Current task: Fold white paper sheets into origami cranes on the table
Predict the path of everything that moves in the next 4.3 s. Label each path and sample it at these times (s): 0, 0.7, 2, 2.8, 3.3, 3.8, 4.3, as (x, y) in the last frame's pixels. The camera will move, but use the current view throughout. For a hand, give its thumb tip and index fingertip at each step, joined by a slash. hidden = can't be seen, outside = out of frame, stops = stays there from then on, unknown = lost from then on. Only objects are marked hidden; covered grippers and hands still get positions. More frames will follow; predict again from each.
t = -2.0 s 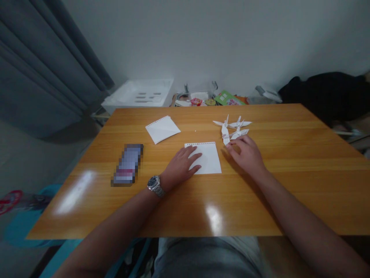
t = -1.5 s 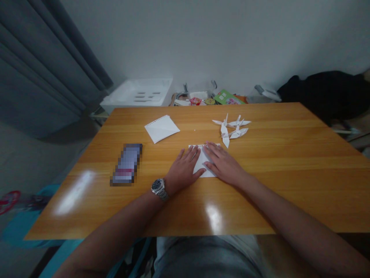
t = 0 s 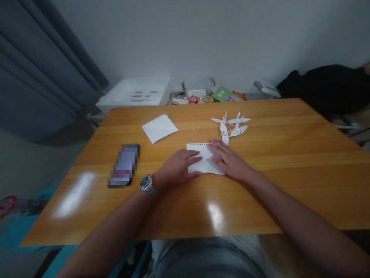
left hand: (200, 175)/(202, 159) (199, 168)/(202, 160) (197, 167)/(202, 162) (197, 158)/(197, 149) (197, 158)/(194, 148) (196, 158)/(194, 153) (194, 154)/(195, 150)
right hand: (211, 158)/(207, 146) (210, 171)/(206, 162) (215, 167)/(211, 169) (213, 153)/(216, 155) (211, 155)/(210, 150) stops

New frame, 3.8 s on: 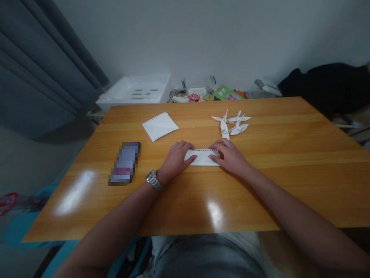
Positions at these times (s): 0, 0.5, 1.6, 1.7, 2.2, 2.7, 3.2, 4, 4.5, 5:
white perforated paper sheet: (202, 158) (203, 157) (206, 157) (206, 157) (206, 157) (206, 156) (205, 157) (208, 165) stops
left hand: (196, 156)/(194, 151) (194, 153)/(195, 148) (196, 152)/(195, 148) (196, 152)/(195, 148) (196, 152)/(197, 149) (195, 151)/(197, 147) (195, 151)/(197, 148) (200, 158)/(203, 155) (201, 158)/(203, 155) (200, 154)/(199, 147)
right hand: (211, 156)/(209, 150) (212, 155)/(212, 150) (214, 151)/(214, 148) (214, 151)/(214, 149) (214, 151)/(214, 149) (215, 151)/(213, 148) (215, 151)/(213, 149) (212, 156)/(209, 156) (210, 159)/(209, 162) (211, 157)/(210, 161)

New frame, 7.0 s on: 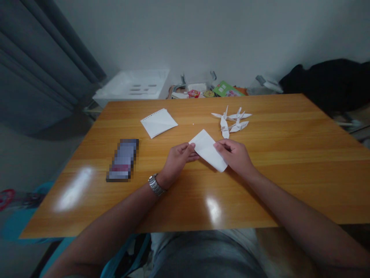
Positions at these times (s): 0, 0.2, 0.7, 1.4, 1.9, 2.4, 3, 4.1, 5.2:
white perforated paper sheet: (208, 151) (208, 151) (208, 151) (207, 161) (205, 168) (205, 165) (205, 159) (206, 155) (204, 158)
right hand: (215, 145)/(214, 148) (215, 145)/(214, 148) (215, 145)/(214, 149) (210, 154)/(210, 158) (205, 163)/(205, 166) (206, 161)/(212, 167) (208, 155)/(212, 162) (209, 153)/(210, 158) (208, 155)/(211, 161)

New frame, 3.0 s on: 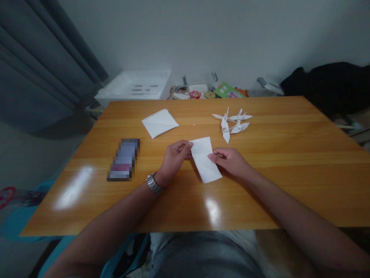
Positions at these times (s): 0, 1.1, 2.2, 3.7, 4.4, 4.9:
white perforated paper sheet: (205, 160) (206, 156) (205, 159) (208, 152) (210, 149) (210, 148)
left hand: (194, 143)/(193, 149) (198, 148)/(198, 152) (194, 143)/(194, 151) (203, 154)/(202, 160) (205, 157)/(205, 163) (205, 157)/(201, 164)
right hand: (208, 156)/(213, 163) (209, 154)/(211, 159) (209, 156)/(211, 162) (213, 149)/(215, 156) (215, 147)/(217, 153) (216, 147)/(218, 154)

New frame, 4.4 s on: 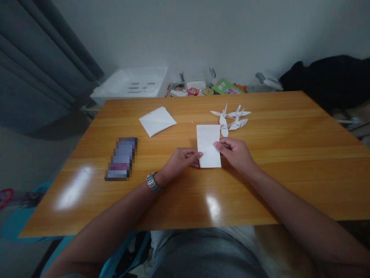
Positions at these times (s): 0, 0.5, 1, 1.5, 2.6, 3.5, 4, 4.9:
white perforated paper sheet: (209, 146) (209, 146) (211, 143) (211, 141) (205, 145) (204, 166) (203, 168) (200, 163)
left hand: (204, 155)/(204, 160) (204, 154)/(200, 161) (206, 157)/(202, 162) (205, 154)/(202, 161) (197, 145)/(197, 150) (201, 158)/(202, 160) (202, 158)/(202, 160) (198, 154)/(197, 157)
right hand: (214, 143)/(216, 150) (214, 144)/(217, 151) (217, 141)/(218, 147) (217, 141)/(220, 148) (207, 151)/(207, 154) (206, 158)/(205, 158) (207, 156)/(205, 159) (210, 154)/(208, 157)

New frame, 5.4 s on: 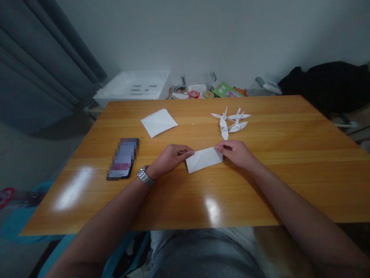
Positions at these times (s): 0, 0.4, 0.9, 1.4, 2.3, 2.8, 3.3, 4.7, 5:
white perforated paper sheet: (204, 159) (204, 159) (205, 156) (201, 154) (196, 152) (198, 152) (200, 152) (199, 156) (200, 156)
left hand: (194, 152)/(195, 156) (193, 151)/(196, 155) (199, 161)/(205, 153) (202, 166)/(204, 154) (200, 170)/(202, 156) (200, 161)/(203, 154) (200, 159)/(200, 157) (199, 156)/(199, 148) (199, 154)/(200, 146)
right hand: (215, 148)/(213, 152) (215, 147)/(214, 152) (214, 148)/(213, 152) (212, 153)/(209, 153) (209, 163)/(204, 162) (209, 161)/(205, 160) (209, 154)/(211, 156) (205, 155)/(205, 152) (207, 151)/(206, 152)

